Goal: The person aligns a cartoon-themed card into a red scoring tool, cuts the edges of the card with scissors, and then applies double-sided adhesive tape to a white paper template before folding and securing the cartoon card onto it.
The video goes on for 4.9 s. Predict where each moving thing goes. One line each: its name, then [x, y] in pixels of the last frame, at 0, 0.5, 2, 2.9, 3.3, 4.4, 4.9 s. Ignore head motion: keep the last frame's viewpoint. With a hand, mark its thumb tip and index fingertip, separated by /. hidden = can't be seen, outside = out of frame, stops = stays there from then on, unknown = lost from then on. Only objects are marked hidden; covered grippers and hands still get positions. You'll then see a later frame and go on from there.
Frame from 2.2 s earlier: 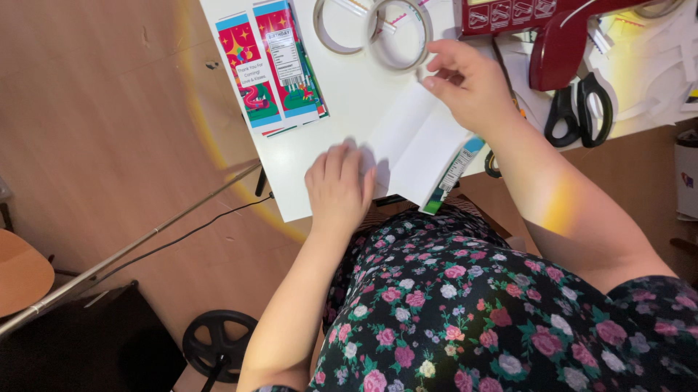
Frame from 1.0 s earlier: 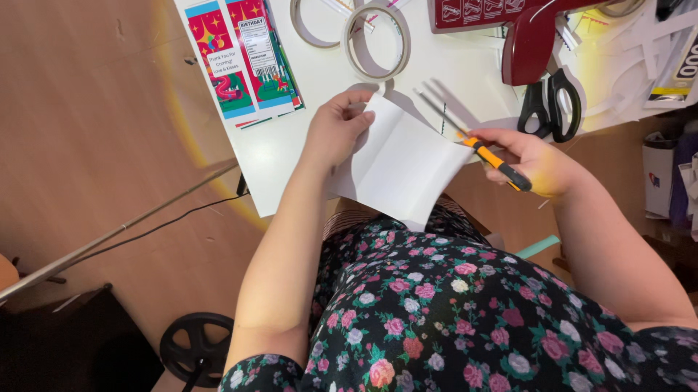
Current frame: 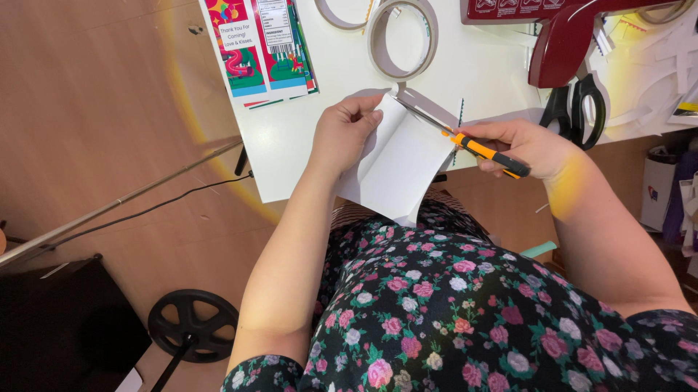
printed cartoon paper wrapper with white back: [400, 159] [407, 160] [407, 162] [368, 165] [387, 156] [400, 150] [404, 150]
orange and black scissors: [464, 140] [466, 138] [456, 125] [470, 75] stops
left hand: [378, 114]/[379, 101] [376, 109]/[380, 95] [378, 120]/[378, 102] [372, 224]/[364, 212] [391, 224]/[392, 218] [382, 228]/[393, 214] [393, 220]/[404, 209]
right hand: [481, 168]/[461, 130] [485, 167]/[464, 128] [468, 154]/[455, 113] [421, 227]/[416, 222] [410, 216]/[410, 209] [409, 219]/[405, 219] [423, 219]/[418, 215]

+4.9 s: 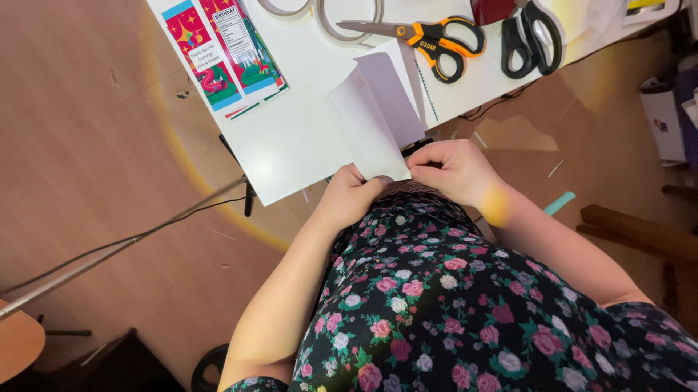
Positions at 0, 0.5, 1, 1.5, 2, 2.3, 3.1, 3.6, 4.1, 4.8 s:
printed cartoon paper wrapper with white back: [376, 114] [389, 103] [390, 111] [370, 114] [347, 110] [342, 110] [347, 106] [344, 102] [347, 101] [319, 125]
left hand: [386, 184]/[395, 173] [414, 158]/[414, 156] [423, 159]/[421, 155] [394, 170]/[389, 166] [348, 166]/[325, 162] [343, 166]/[325, 160] [346, 173]/[322, 147] [347, 169]/[322, 145] [347, 164]/[324, 142] [299, 178]/[282, 159]
right hand: [413, 173]/[407, 170] [433, 151]/[425, 147] [436, 146]/[428, 149] [408, 160]/[402, 154] [361, 167]/[352, 161] [356, 165]/[353, 161] [356, 163]/[356, 165] [357, 159]/[357, 160] [360, 156]/[357, 160] [496, 73]/[490, 67]

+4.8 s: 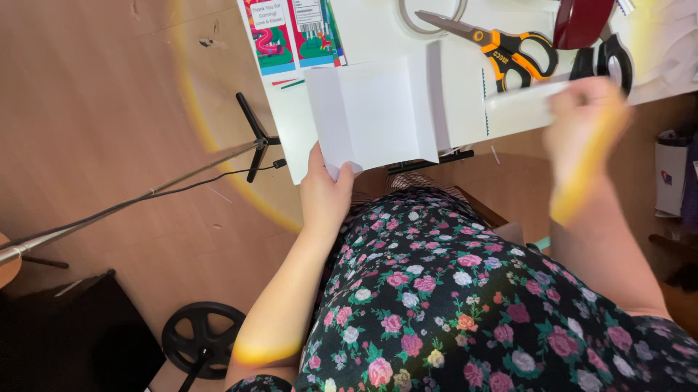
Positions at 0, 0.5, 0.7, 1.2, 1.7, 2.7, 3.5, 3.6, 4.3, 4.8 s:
printed cartoon paper wrapper with white back: [376, 114] [391, 114] [401, 117] [412, 101] [417, 97] [423, 95] [418, 89] [420, 89] [420, 142] [418, 151]
left hand: [345, 165]/[328, 141] [352, 163]/[343, 128] [344, 146]/[355, 106] [357, 115]/[352, 84] [373, 145]/[370, 117] [385, 132]/[368, 106] [399, 146]/[358, 80] [401, 150]/[359, 80] [390, 151]/[369, 123] [405, 105]/[400, 87]
right hand: [565, 100]/[562, 93] [456, 131]/[445, 124] [422, 146]/[422, 143] [413, 138]/[404, 130] [409, 114]/[415, 111] [406, 115]/[394, 103] [403, 176]/[397, 158] [407, 178]/[399, 160] [450, 122]/[465, 85] [434, 115]/[437, 101]

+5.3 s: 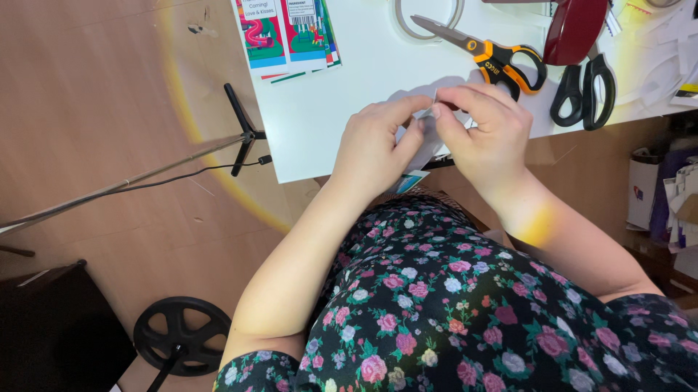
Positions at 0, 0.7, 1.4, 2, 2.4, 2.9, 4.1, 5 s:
printed cartoon paper wrapper with white back: [421, 150] [432, 148] [441, 153] [450, 153] [457, 147] [447, 157] [428, 113] [395, 117]
white tape backing strip: hidden hidden hidden [463, 124] [501, 113] hidden [608, 104] [608, 104]
left hand: [419, 123]/[435, 104] [417, 144]/[435, 131] [430, 151]/[448, 127] [443, 152]/[456, 133] [417, 134]/[431, 107] [416, 132]/[438, 108] [401, 88]/[409, 47] [393, 145]/[375, 101]
right hand: [434, 103]/[437, 96] [455, 120]/[447, 125] [464, 124]/[458, 129] [475, 123]/[470, 135] [544, 104]/[534, 103] [598, 69]/[601, 51] [459, 133]/[465, 99] [423, 100]/[411, 85]

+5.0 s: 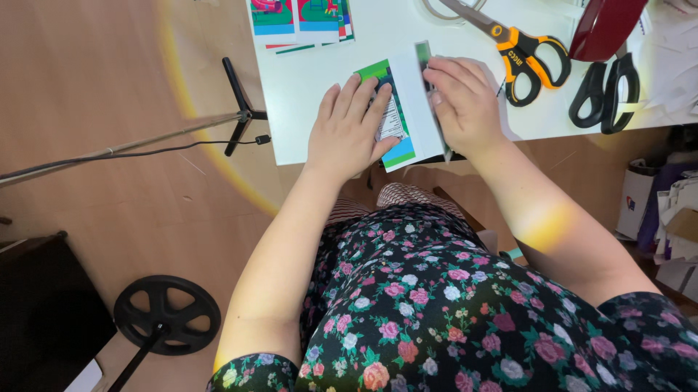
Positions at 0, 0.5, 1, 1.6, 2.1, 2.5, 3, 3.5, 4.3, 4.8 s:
printed cartoon paper wrapper with white back: [406, 107] [402, 107] [400, 109] [403, 108] [404, 112] [402, 112] [411, 123] [426, 96] [389, 99] [378, 114]
left hand: [401, 137]/[386, 88] [401, 151]/[384, 83] [400, 153]/[384, 83] [400, 158]/[391, 87] [399, 157]/[395, 90] [400, 157]/[394, 91] [401, 163]/[412, 136] [411, 100]/[413, 61] [385, 144]/[359, 90] [369, 164]/[345, 94]
right hand: [438, 90]/[427, 73] [423, 96]/[411, 76] [400, 94]/[389, 63] [434, 184]/[414, 153] [414, 82]/[414, 36] [435, 166]/[437, 119] [450, 172]/[456, 151] [449, 127]/[475, 91] [453, 133]/[467, 95] [370, 136]/[383, 79]

